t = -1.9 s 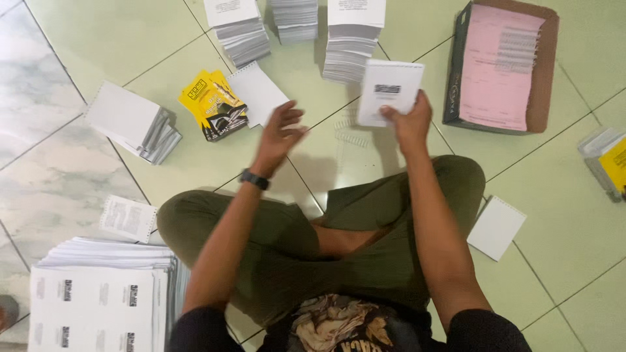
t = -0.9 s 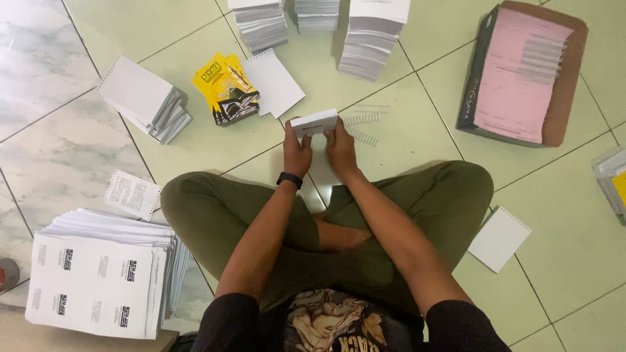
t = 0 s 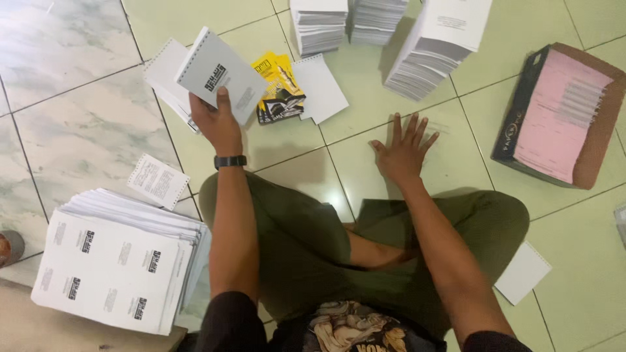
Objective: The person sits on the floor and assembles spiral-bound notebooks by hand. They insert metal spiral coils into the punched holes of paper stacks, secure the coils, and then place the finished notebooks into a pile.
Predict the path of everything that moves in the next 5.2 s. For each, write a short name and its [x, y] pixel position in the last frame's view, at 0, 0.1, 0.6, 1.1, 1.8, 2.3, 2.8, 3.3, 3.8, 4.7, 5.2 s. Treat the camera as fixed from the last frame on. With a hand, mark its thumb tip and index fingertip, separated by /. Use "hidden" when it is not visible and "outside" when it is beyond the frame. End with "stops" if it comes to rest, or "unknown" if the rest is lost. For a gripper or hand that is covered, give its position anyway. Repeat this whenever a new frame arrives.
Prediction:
thin stack of punched notebook pages: [221, 76] [222, 74] [234, 87] [230, 87] [248, 94] [259, 92] [266, 98] [296, 104] [379, 139] [354, 134] [360, 158]
yellow printed notebook cover: [278, 88] [278, 88] [287, 85] [297, 72] [252, 93] [262, 91] [268, 97] hidden hidden hidden hidden
white punched back cover: [320, 88] [320, 88] [320, 88] [320, 88] [323, 93] [338, 89] [344, 79] [297, 103] [375, 141] [347, 133] [355, 157]
left hand: [222, 88]/[199, 76] [222, 86]/[200, 74] [226, 82]/[197, 85] [225, 85]/[195, 90] [240, 86]/[232, 83] [251, 86]/[243, 82] [257, 91]/[250, 85] [288, 94]/[275, 82] [370, 144]/[363, 126] [351, 140]/[341, 130] [359, 158]/[358, 142]
right hand: [373, 140]/[398, 116] [357, 130]/[381, 106] [301, 100]/[312, 98] [315, 87]/[316, 92] [318, 81]/[331, 81] [345, 99]/[353, 100] [351, 93]/[360, 95] [312, 119]/[332, 100] [388, 153]/[399, 133] [397, 171]/[427, 160] [411, 164]/[414, 149]

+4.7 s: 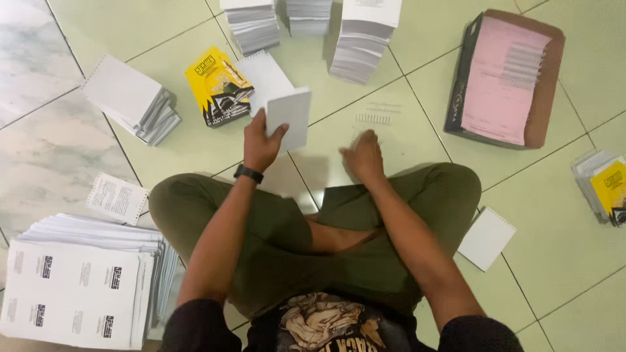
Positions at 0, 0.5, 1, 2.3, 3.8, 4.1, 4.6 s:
thin stack of punched notebook pages: [289, 119] [302, 142] [314, 158] [317, 174] stops
white punched back cover: [289, 119] [302, 142] [314, 158] [317, 174] stops
metal spiral coil: [360, 140] [355, 134] [361, 132] [332, 146] [339, 146] [333, 144] [335, 141]
left hand: [287, 126]/[275, 117] [301, 142]/[298, 127] [316, 160]/[314, 146] [317, 176]/[326, 156] [315, 173]/[323, 148] stops
right hand: [342, 149]/[371, 133] [352, 139]/[354, 124] [351, 130]/[356, 123] [328, 157]/[331, 139] [327, 142]/[328, 144] stops

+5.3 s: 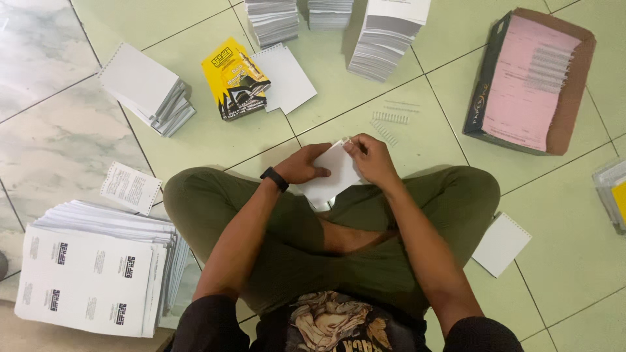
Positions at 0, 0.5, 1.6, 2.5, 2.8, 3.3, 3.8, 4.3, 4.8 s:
thin stack of punched notebook pages: [332, 174] [330, 171] [326, 167] [325, 163] [326, 166] [324, 163] [327, 168] [328, 170] [331, 174]
white punched back cover: [332, 174] [330, 171] [326, 167] [325, 163] [326, 166] [324, 163] [327, 168] [328, 170] [331, 174]

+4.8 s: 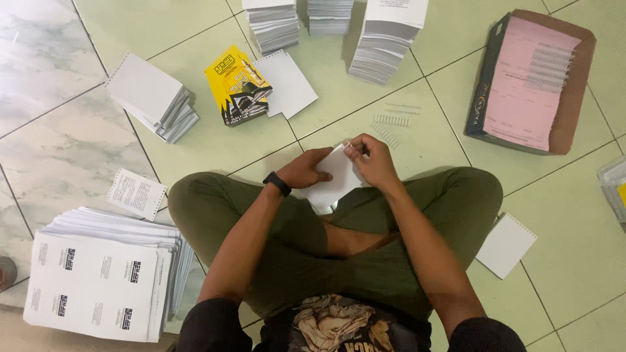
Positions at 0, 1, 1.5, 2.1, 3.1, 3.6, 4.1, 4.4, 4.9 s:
right hand: [346, 149]/[348, 147] [345, 148]/[347, 148] [345, 151]/[351, 148] [349, 154]/[352, 153] [355, 154]/[363, 152] [344, 158]/[346, 152] [348, 150]/[345, 150] [346, 148]/[345, 150] [346, 157]/[353, 155]

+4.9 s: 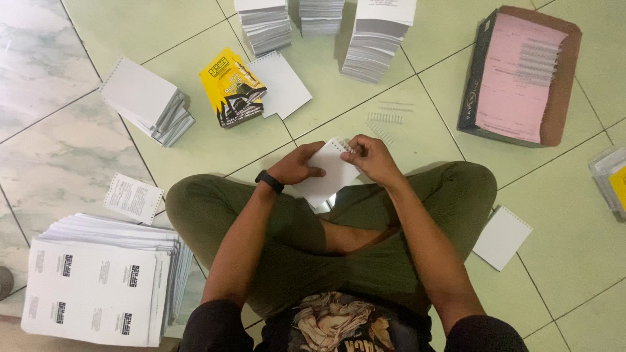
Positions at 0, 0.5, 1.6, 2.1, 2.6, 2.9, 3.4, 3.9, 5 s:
thin stack of punched notebook pages: [328, 172] [326, 166] [326, 168] [322, 130] [318, 125] [167, 90] [137, 94] [133, 98] [133, 98]
white punched back cover: [328, 172] [326, 166] [326, 168] [322, 130] [318, 125] [167, 90] [137, 94] [133, 98] [133, 98]
metal spiral coil: [347, 148] [349, 145] [348, 144] [359, 131] [348, 125] [235, 102] [107, 75] stops
thick stack of punched pages: [384, 16] [384, 16] [384, 16] [384, 16] [384, 16] [384, 16] [384, 16] [374, 3] [382, 3]
left hand: [324, 172]/[335, 151] [323, 167]/[328, 147] [326, 167]/[329, 151] [324, 142]/[343, 139] [303, 130]/[312, 123] [169, 92]/[132, 95] [141, 111]/[102, 103] [266, 115]/[260, 96] [379, 8]/outside
right hand: [341, 154]/[349, 152] [343, 153]/[351, 146] [341, 146]/[345, 140] [361, 138]/[367, 114] [361, 134]/[362, 112] [340, 148]/[338, 143] [389, 83]/[396, 67] [355, 45]/outside [397, 45]/outside

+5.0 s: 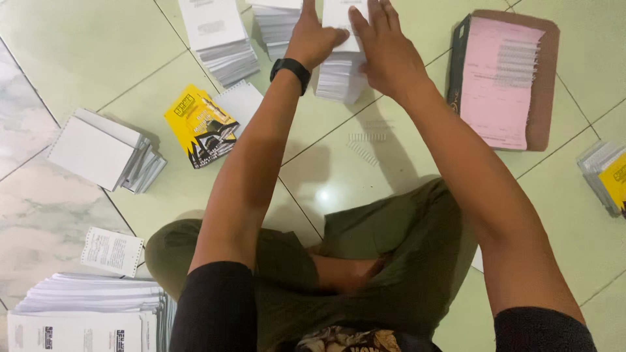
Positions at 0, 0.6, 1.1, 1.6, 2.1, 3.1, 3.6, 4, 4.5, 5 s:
thick stack of punched pages: [346, 26] [352, 28] [350, 26] [350, 18] [419, 15] [315, 153] [316, 155] [316, 161] [318, 156] [311, 157]
left hand: [343, 33]/outside [338, 7]/[341, 5] unknown
right hand: [367, 70]/[355, 9] [370, 57]/[356, 2] [358, 57]/[355, 6] [359, 60]/[366, 12] [405, 48]/[457, 5] [317, 181]/[336, 138] [316, 176]/[328, 146] [309, 187]/[341, 134] [318, 188]/[352, 133] [323, 174]/[334, 148]

